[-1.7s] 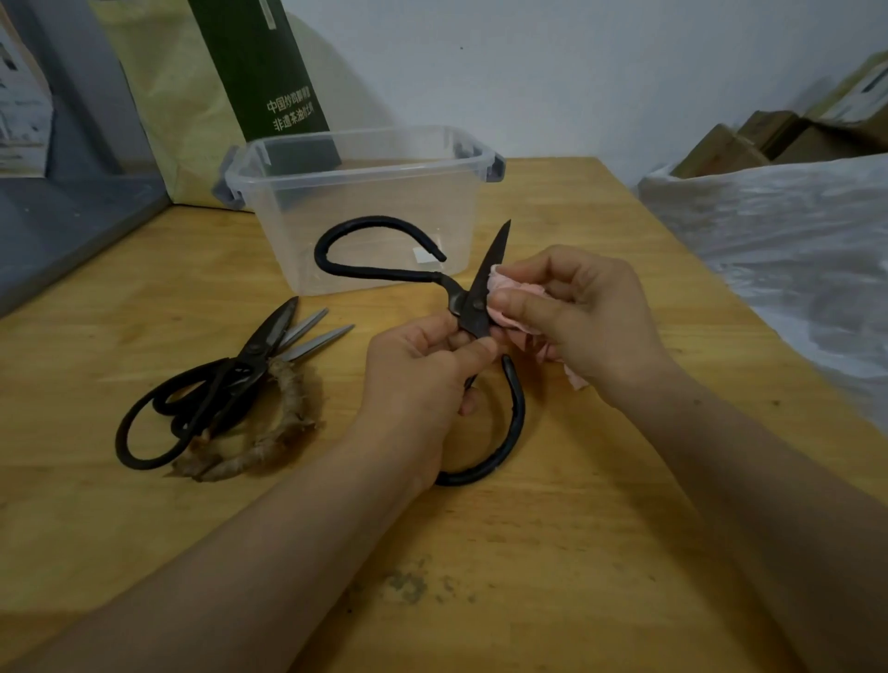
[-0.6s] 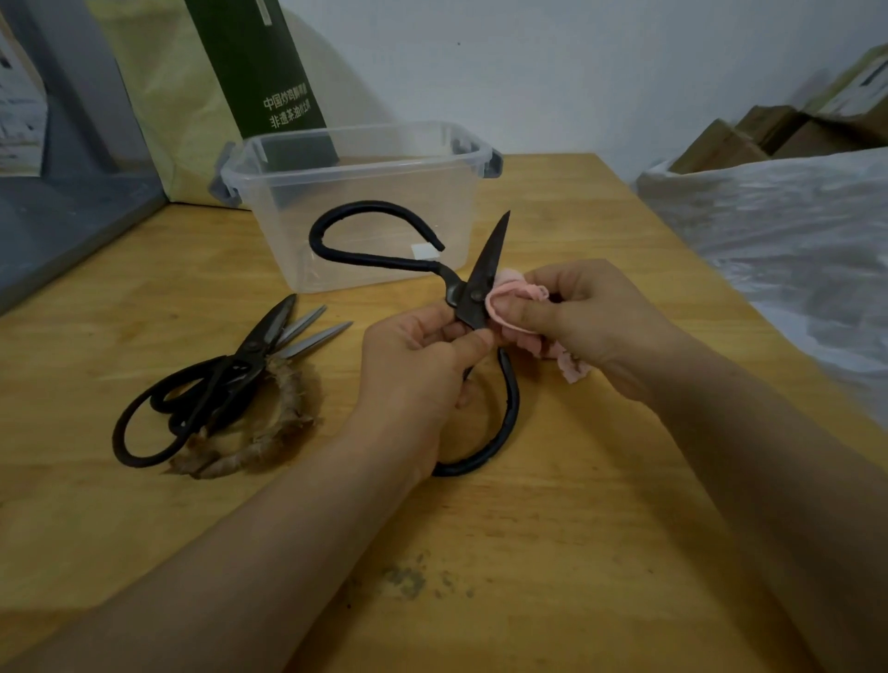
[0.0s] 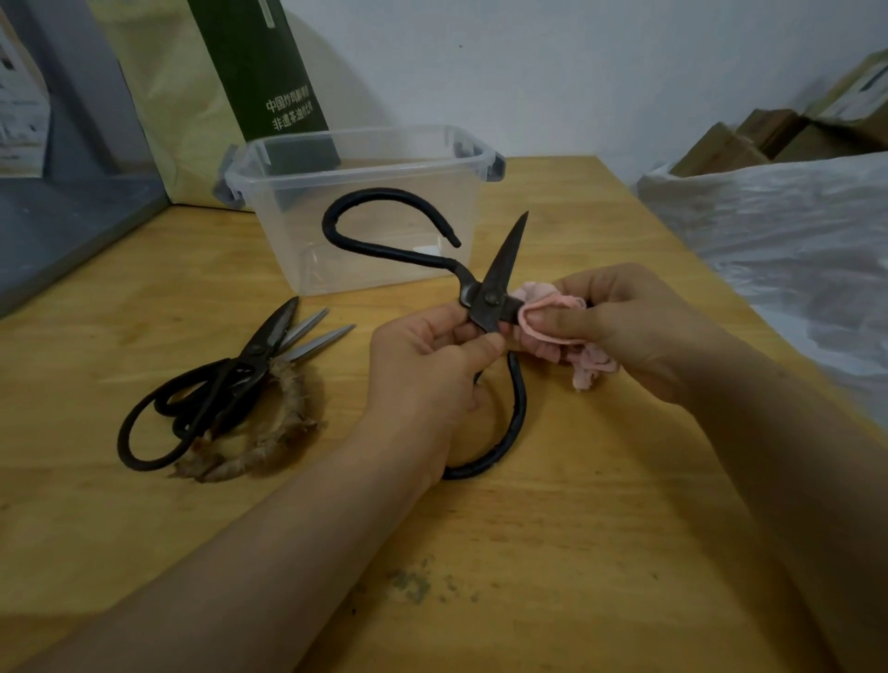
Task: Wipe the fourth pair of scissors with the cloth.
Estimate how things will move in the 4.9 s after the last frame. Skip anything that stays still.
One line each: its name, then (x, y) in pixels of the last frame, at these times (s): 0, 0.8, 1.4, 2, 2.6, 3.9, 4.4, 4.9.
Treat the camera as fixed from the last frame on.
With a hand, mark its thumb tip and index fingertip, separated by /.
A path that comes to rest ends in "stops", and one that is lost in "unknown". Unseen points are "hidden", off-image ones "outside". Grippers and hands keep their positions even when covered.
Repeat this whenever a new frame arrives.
pink cloth: (559, 333) (564, 336) (566, 345) (568, 345) (570, 353) (578, 354) (585, 356) (587, 357)
right hand: (516, 321)/(517, 326) (522, 322)/(519, 292) (523, 297)/(507, 307) (536, 294)/(520, 307) (520, 310)/(524, 305) (524, 315)/(531, 308) (545, 324)/(546, 314) (542, 320)/(544, 312)

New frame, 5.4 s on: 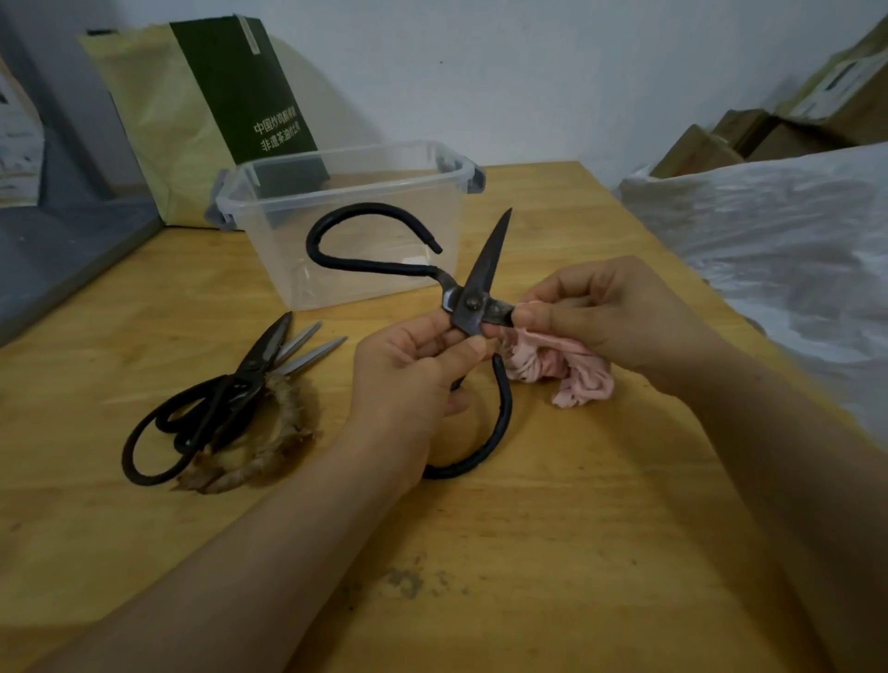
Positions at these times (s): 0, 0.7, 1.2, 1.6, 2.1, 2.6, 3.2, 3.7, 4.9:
black loop-handled scissors: (472, 305) (481, 304) (467, 306) (470, 309) (477, 310) (471, 314) (455, 313) (464, 321) (488, 321)
pink cloth: (559, 359) (569, 366) (564, 369) (557, 371) (567, 380) (566, 381) (606, 313) (527, 368) (546, 353)
left hand: (485, 342)/(493, 313) (490, 348)/(500, 309) (481, 347)/(488, 312) (479, 349)/(490, 313) (482, 351)/(489, 313) (478, 353)/(486, 317) (463, 353)/(472, 319) (493, 359)/(497, 323) (503, 362)/(516, 326)
right hand: (517, 317)/(513, 315) (524, 329)/(520, 314) (522, 334)/(517, 314) (506, 327)/(504, 317) (532, 344)/(525, 326) (522, 341)/(517, 332) (593, 253)/(597, 254) (474, 337)/(474, 311) (490, 291)/(510, 273)

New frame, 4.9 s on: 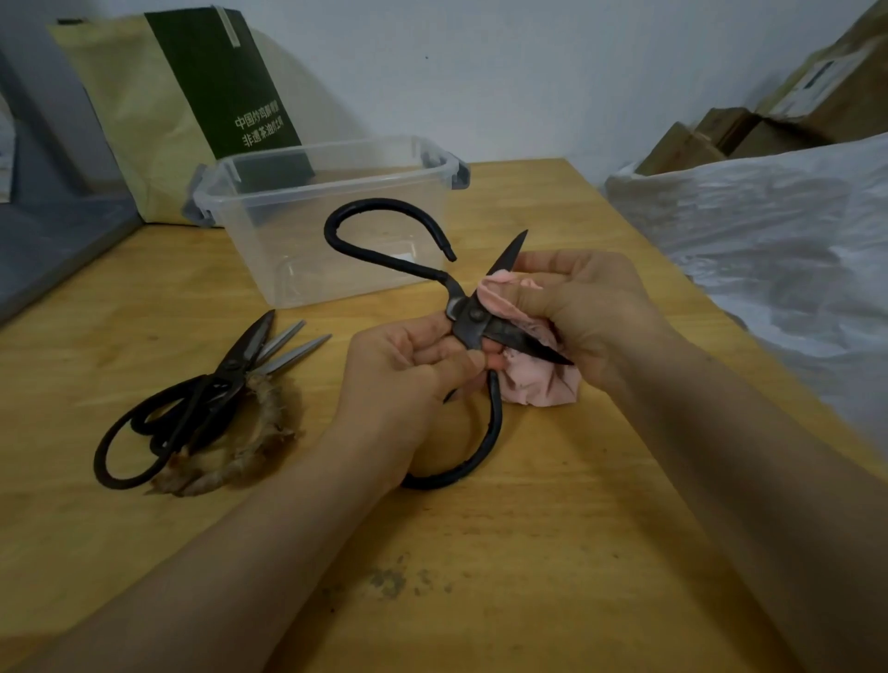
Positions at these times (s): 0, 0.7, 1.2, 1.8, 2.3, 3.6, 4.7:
pink cloth: (530, 350) (531, 351) (531, 317) (532, 350) (529, 307) (570, 315) (526, 320)
right hand: (474, 287)/(494, 269) (470, 303)/(487, 287) (494, 259)/(513, 255) (477, 298)/(491, 288) (499, 239)/(514, 244) (576, 242)/(563, 247) (480, 252)/(496, 260)

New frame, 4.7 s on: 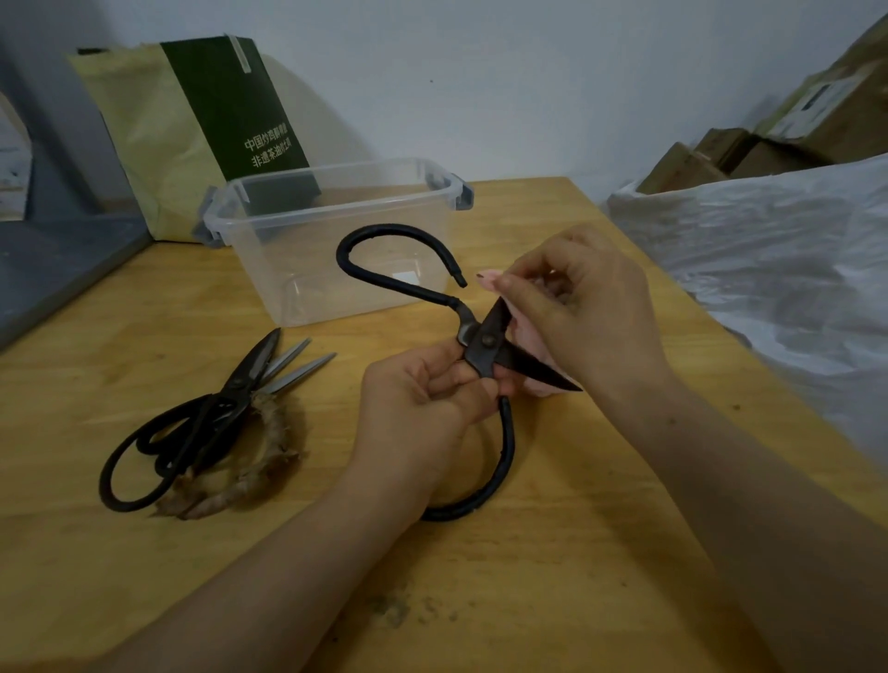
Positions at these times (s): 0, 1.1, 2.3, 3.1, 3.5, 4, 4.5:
pink cloth: (530, 341) (536, 381) (539, 364) (537, 355) (535, 351) (528, 343) (531, 355)
right hand: (484, 275)/(500, 283) (485, 315)/(494, 343) (500, 296)/(513, 316) (505, 289)/(513, 316) (501, 288)/(510, 311) (503, 282)/(508, 302) (492, 305)/(503, 320)

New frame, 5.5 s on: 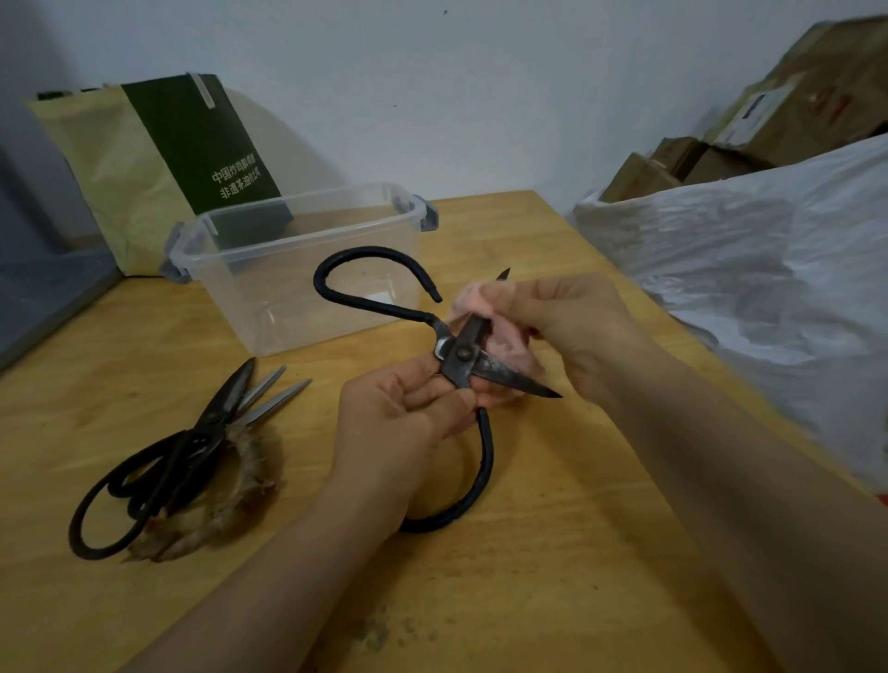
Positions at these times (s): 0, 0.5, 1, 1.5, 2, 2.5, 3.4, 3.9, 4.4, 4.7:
black loop-handled scissors: (462, 357) (459, 357) (468, 354) (440, 356) (441, 358) (444, 357) (445, 357) (449, 365) (428, 364) (428, 363)
pink cloth: (502, 340) (495, 364) (534, 311) (476, 318) (535, 370) (522, 391) (540, 394) (467, 350) (553, 362) (556, 356)
left hand: (476, 395)/(479, 354) (475, 396)/(478, 352) (481, 397)/(482, 352) (462, 390)/(468, 352) (460, 393)/(461, 361) (462, 394)/(464, 355) (464, 394)/(467, 358) (471, 397)/(474, 354) (447, 395)/(449, 364) (447, 397)/(447, 364)
right hand: (478, 289)/(484, 310) (462, 316)/(479, 329) (550, 240)/(549, 257) (439, 313)/(440, 298) (494, 310)/(487, 317) (459, 343)/(465, 353) (476, 337)/(489, 341) (438, 329)/(442, 329) (574, 315)/(539, 304) (542, 389)/(527, 352)

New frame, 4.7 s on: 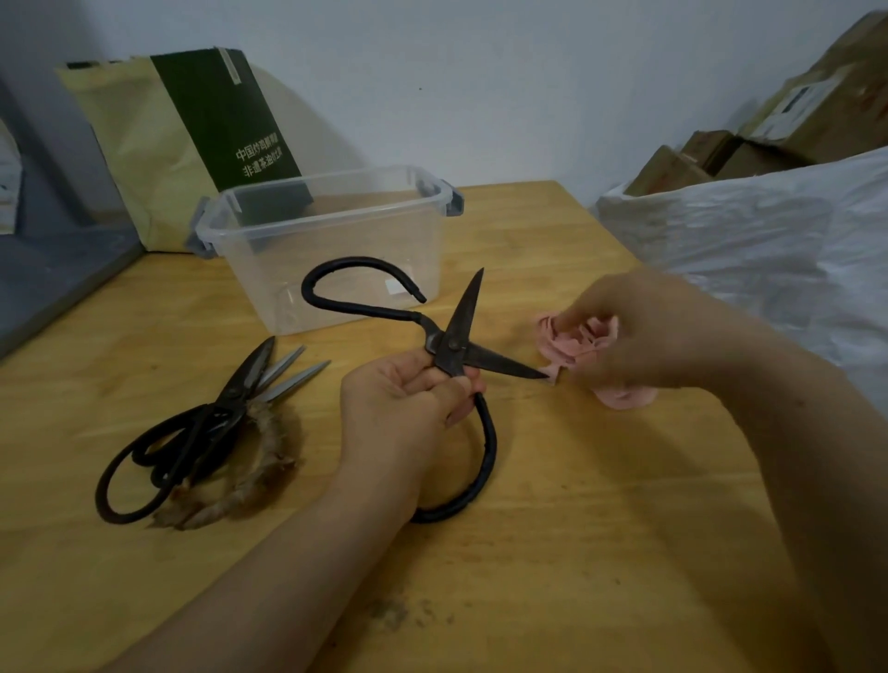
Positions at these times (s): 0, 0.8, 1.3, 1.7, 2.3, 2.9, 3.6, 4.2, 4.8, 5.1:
black loop-handled scissors: (452, 348) (459, 350) (467, 351) (464, 352) (466, 349) (452, 339) (380, 282) (439, 290) (370, 304) (426, 338)
pink cloth: (583, 347) (527, 386) (547, 392) (537, 395) (551, 368) (547, 385) (561, 377) (552, 401) (514, 400) (575, 304)
left hand: (470, 383)/(471, 350) (485, 381)/(490, 340) (484, 387)/(491, 353) (483, 389)/(492, 353) (486, 385)/(492, 348) (465, 376)/(468, 338) (389, 312)/(389, 250) (432, 326)/(428, 288) (405, 338)/(395, 306) (445, 375)/(434, 319)
right hand: (567, 380)/(552, 343) (457, 329)/(455, 322) (490, 353)/(486, 350) (478, 360)/(478, 356) (499, 302)/(502, 314) (497, 371)/(504, 350) (517, 318)/(511, 311) (501, 297)/(492, 331) (505, 317)/(502, 340) (554, 257)/(569, 209)

